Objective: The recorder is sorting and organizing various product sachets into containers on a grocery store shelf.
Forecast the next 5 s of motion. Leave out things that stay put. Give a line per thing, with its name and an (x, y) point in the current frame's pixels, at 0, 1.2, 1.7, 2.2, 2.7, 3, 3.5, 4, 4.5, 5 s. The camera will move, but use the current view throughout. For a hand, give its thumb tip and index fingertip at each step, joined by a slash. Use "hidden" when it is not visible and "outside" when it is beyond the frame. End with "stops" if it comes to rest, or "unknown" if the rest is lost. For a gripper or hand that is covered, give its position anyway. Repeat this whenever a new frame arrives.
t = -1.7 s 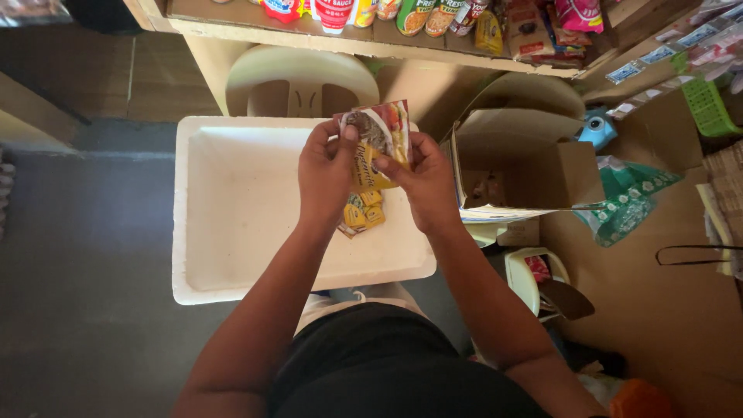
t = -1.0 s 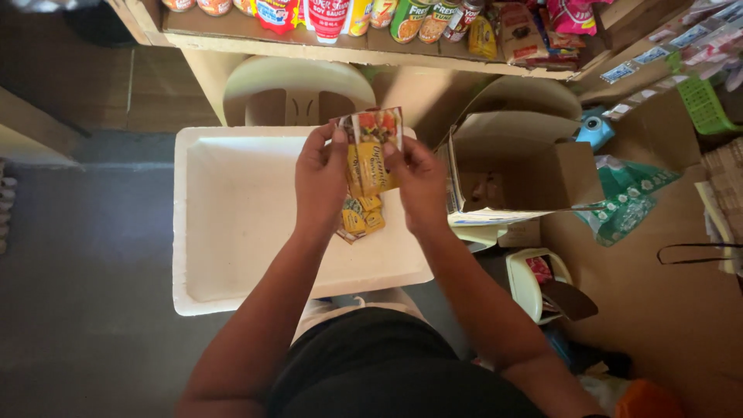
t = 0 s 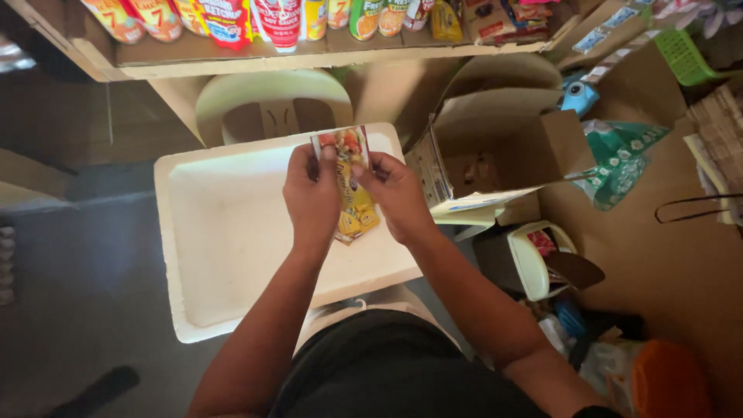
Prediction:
first bunch of yellow seasoning sachets: (347, 172) (473, 25) (456, 1) outside (449, 2) (448, 5) (458, 5) stops
left hand: (330, 149)/(331, 154) (459, 39)/(453, 29) (458, 29)/(446, 3) (453, 36)/(436, 10) (453, 37)/(437, 11) (451, 41)/(436, 16) (406, 97)/(395, 87) (328, 221)/(323, 220) (340, 221)/(323, 211) (332, 204)/(333, 204)
right hand: (357, 169)/(353, 160) (484, 36)/(478, 38) (461, 3)/(462, 5) (454, 3)/(458, 4) (458, 1)/(463, 10) (459, 6)/(464, 12) (462, 59)/(463, 55) (360, 204)/(358, 195) (348, 202)/(353, 185) (345, 195)/(347, 195)

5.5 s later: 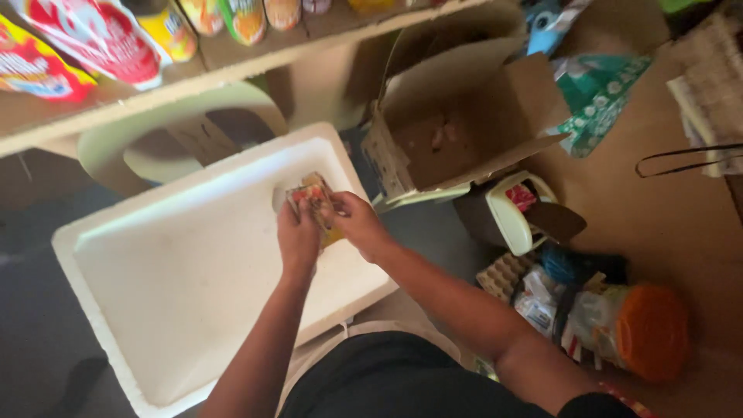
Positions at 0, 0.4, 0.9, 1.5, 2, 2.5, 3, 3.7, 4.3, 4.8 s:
second bunch of yellow seasoning sachets: (317, 207) (330, 167) (380, 75) outside outside outside outside outside stops
bunch of yellow sachets with noodle picture: hidden hidden hidden hidden hidden hidden hidden hidden (335, 187) (310, 214)
left hand: (307, 201)/(303, 202) (318, 156)/(317, 155) (376, 67)/(360, 68) outside outside outside outside outside (310, 141)/(308, 142) (292, 219)/(282, 214)
right hand: (324, 210)/(323, 198) (342, 175)/(342, 162) (398, 70)/(390, 65) outside outside outside outside outside (319, 146)/(313, 144) (315, 211)/(321, 196)

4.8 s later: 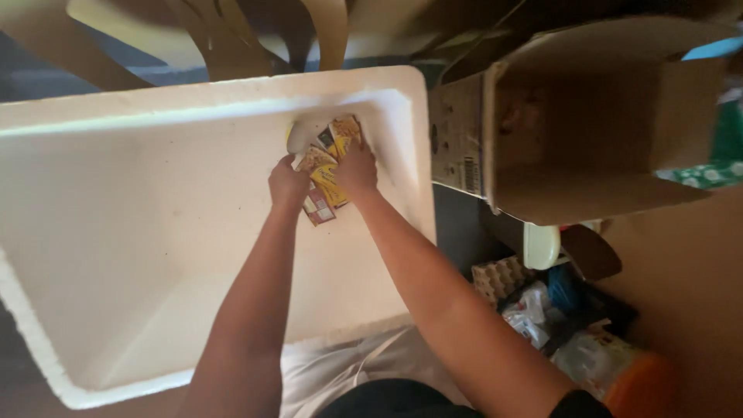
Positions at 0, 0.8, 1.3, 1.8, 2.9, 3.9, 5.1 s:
bunch of yellow sachets with noodle picture: (330, 165) (327, 172) (359, 263) (415, 312) (427, 355) (423, 398) (663, 197)
left hand: (306, 169)/(294, 155) (334, 130)/(328, 136) (356, 240)/(354, 204) (357, 302)/(380, 256) (410, 378)/(432, 309) (430, 402)/(423, 347) (633, 253)/(610, 191)
right hand: (338, 165)/(351, 147) (327, 187)/(332, 165) (377, 266)/(391, 227) (502, 287)/(486, 255) (459, 317)/(453, 274) (467, 328)/(467, 314) (669, 212)/(646, 174)

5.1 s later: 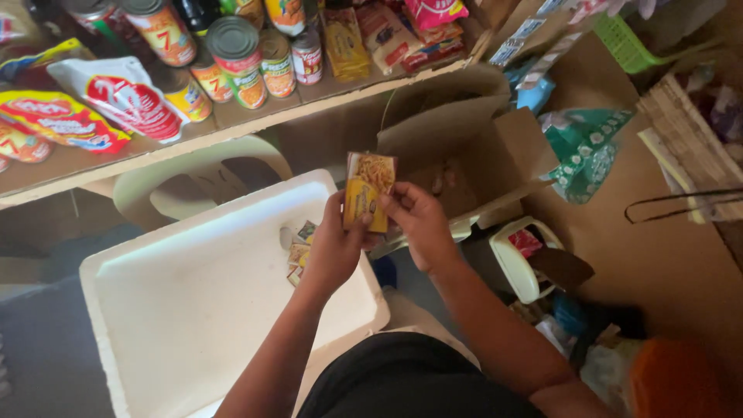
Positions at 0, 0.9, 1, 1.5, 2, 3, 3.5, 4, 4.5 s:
bunch of yellow sachets with noodle picture: (368, 193) (340, 42) (339, 46) (335, 49) (341, 57) stops
bunch of yellow sachets with green vegetable picture: hidden hidden hidden hidden hidden (298, 252) (301, 263) (289, 260) (281, 247)
left hand: (365, 214)/(356, 199) (346, 85)/(324, 65) (345, 87)/(326, 74) (341, 85)/(328, 72) (341, 101)/(325, 85) (277, 266)/(274, 264) (285, 274)/(283, 274) (266, 271)/(265, 271) (258, 242)/(262, 234)
right hand: (385, 198)/(379, 190) (349, 39)/(350, 34) (346, 43)/(343, 37) (347, 46)/(341, 37) (365, 54)/(366, 44) (305, 250)/(303, 248) (306, 258)/(311, 239) (298, 241)/(299, 235) (284, 246)/(287, 234)

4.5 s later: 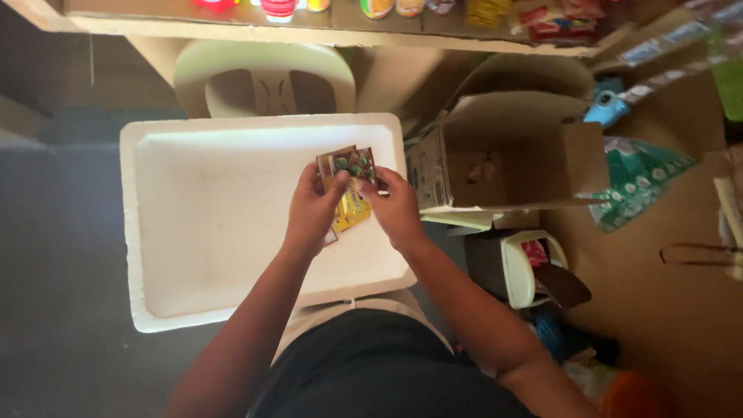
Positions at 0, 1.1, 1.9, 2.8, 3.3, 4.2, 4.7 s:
bunch of yellow sachets with green vegetable picture: (349, 183) (382, 203) (394, 182) (502, 94) outside outside outside
left hand: (337, 171)/(338, 163) (377, 178)/(375, 173) (380, 176)/(370, 163) (487, 92)/(475, 81) outside (486, 2)/outside (480, 9)/outside
right hand: (357, 183)/(359, 171) (397, 178)/(394, 168) (397, 182)/(397, 164) (508, 111)/(502, 100) outside outside outside

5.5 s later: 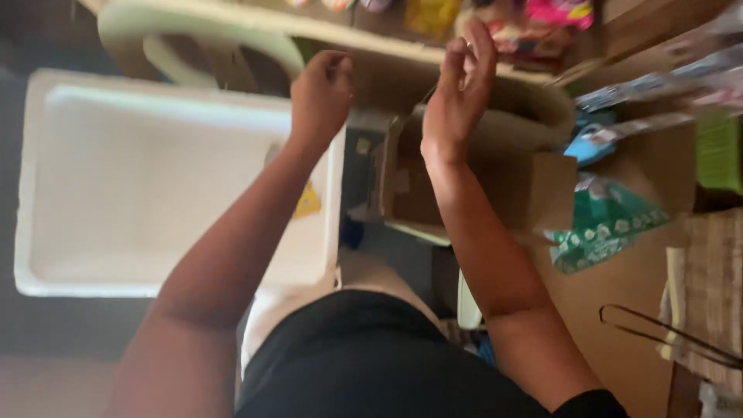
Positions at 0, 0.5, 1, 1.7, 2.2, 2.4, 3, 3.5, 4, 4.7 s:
bunch of yellow and brown sachets: hidden (248, 215) (265, 216) (246, 202) (211, 188) (214, 192) (205, 212) (191, 226) (203, 229) (198, 203)
left hand: (347, 60)/(345, 57) (237, 178)/(238, 179) (253, 220)/(243, 206) (228, 197)/(234, 193) (205, 160)/(228, 154) (178, 149)/(229, 157) (207, 191)/(217, 175) (186, 186)/(191, 181) (192, 194)/(201, 191) (183, 186)/(187, 186)
right hand: (452, 52)/(465, 29) (261, 183)/(258, 178) (270, 212)/(285, 202) (254, 194)/(259, 190) (217, 189)/(225, 178) (226, 189)/(236, 177) (222, 196)/(241, 172) (213, 196)/(224, 191) (224, 199)/(231, 191) (223, 197)/(226, 194)

